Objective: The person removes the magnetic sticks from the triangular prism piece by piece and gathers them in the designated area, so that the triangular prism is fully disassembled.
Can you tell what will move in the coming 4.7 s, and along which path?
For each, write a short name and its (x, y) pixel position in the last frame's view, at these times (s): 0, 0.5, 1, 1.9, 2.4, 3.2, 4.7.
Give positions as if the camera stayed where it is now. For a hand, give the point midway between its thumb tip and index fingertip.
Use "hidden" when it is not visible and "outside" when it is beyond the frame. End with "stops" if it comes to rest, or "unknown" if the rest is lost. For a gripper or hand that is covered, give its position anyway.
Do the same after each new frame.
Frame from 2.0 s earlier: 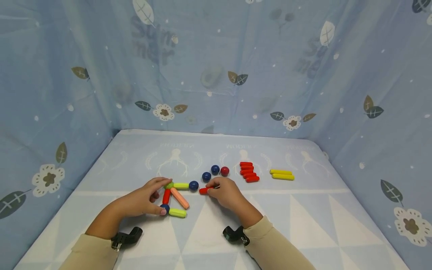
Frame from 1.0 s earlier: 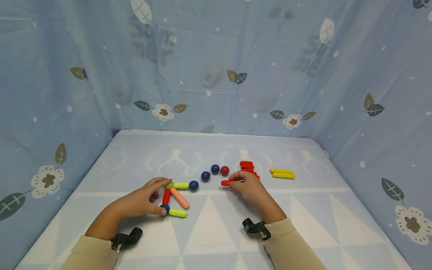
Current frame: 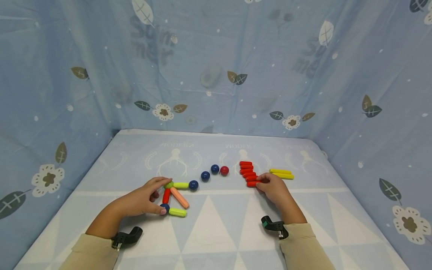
blue magnetic ball: (194, 185) (194, 185) (194, 185) (195, 189) (196, 192) (198, 191) (224, 179)
right hand: (254, 183) (254, 183) (250, 180) (201, 185) (189, 194) (191, 192) (223, 178)

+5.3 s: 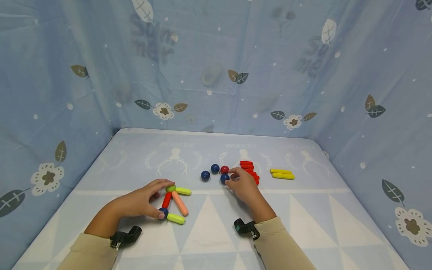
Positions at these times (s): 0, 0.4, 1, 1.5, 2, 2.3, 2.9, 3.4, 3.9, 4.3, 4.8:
long peach magnetic stick: (180, 203) (180, 203) (179, 202) (181, 198) (188, 187) (197, 182) (215, 179) (238, 176) (257, 175) (274, 175) (286, 179)
right hand: (224, 177) (211, 180) (180, 206) (183, 202) (187, 188) (195, 183) (213, 180) (238, 176) (257, 173) (275, 174) (288, 176)

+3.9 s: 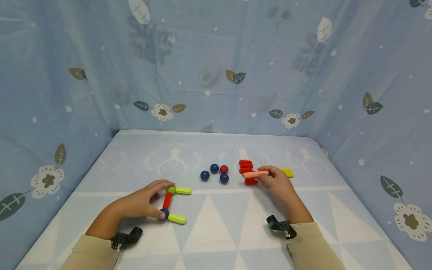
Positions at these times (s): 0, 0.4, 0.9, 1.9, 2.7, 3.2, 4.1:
long peach magnetic stick: (256, 174) (272, 173) (285, 178) stops
right hand: (256, 172) (274, 172) (287, 175) (291, 176) (237, 183) (196, 205) (177, 221)

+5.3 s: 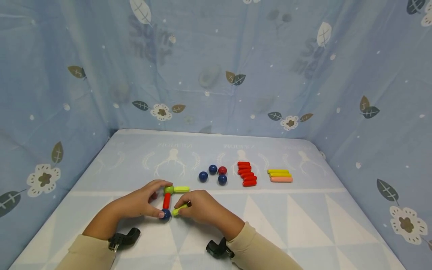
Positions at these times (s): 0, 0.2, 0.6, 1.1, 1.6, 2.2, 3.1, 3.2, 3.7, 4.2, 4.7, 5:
lime green magnetic stick: (180, 210) (183, 207) (195, 200) (217, 189) (235, 186) (251, 184) stops
lime green magnetic stick: (182, 189) (182, 189) (182, 189) (182, 189) (182, 189) (182, 189) (182, 189) (182, 189) (182, 189) (185, 192) (186, 194) (189, 196)
right hand: (175, 213) (178, 210) (190, 200) (212, 191) (234, 186) (249, 184) (252, 188) (252, 188) (248, 181) (205, 193) (188, 198) (189, 199)

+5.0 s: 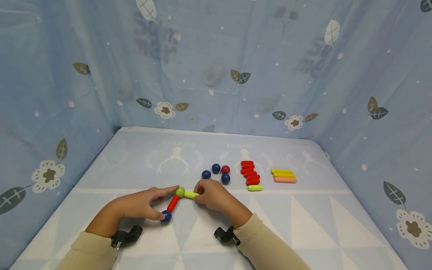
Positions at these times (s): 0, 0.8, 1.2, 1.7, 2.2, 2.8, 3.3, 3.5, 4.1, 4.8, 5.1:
lime green magnetic stick: (192, 195) (197, 195) (204, 194) (216, 189) (235, 184) (250, 187) (255, 189) stops
green magnetic ball: (180, 192) (188, 184) (189, 185) (190, 189) (190, 194) stops
short red magnetic stick: (173, 204) (177, 191) (177, 191) (177, 194) stops
blue magnetic ball: (166, 217) (165, 197) stops
right hand: (192, 198) (197, 195) (203, 194) (216, 190) (236, 187) (251, 189) (256, 189) (256, 190) (256, 191) (257, 192) (257, 188)

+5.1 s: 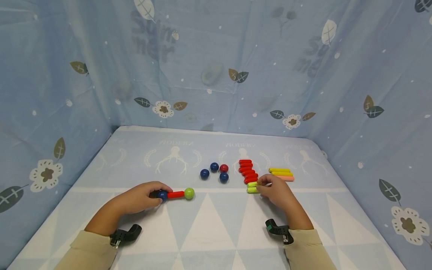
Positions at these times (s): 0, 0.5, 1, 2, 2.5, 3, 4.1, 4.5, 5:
green magnetic ball: (189, 194) (189, 193) (189, 193) (189, 197) (190, 198) (194, 196) (208, 186) (209, 184) (217, 187)
right hand: (255, 186) (233, 183) (205, 190) (182, 199) (182, 201) (186, 197) (202, 186) (204, 186) (212, 188)

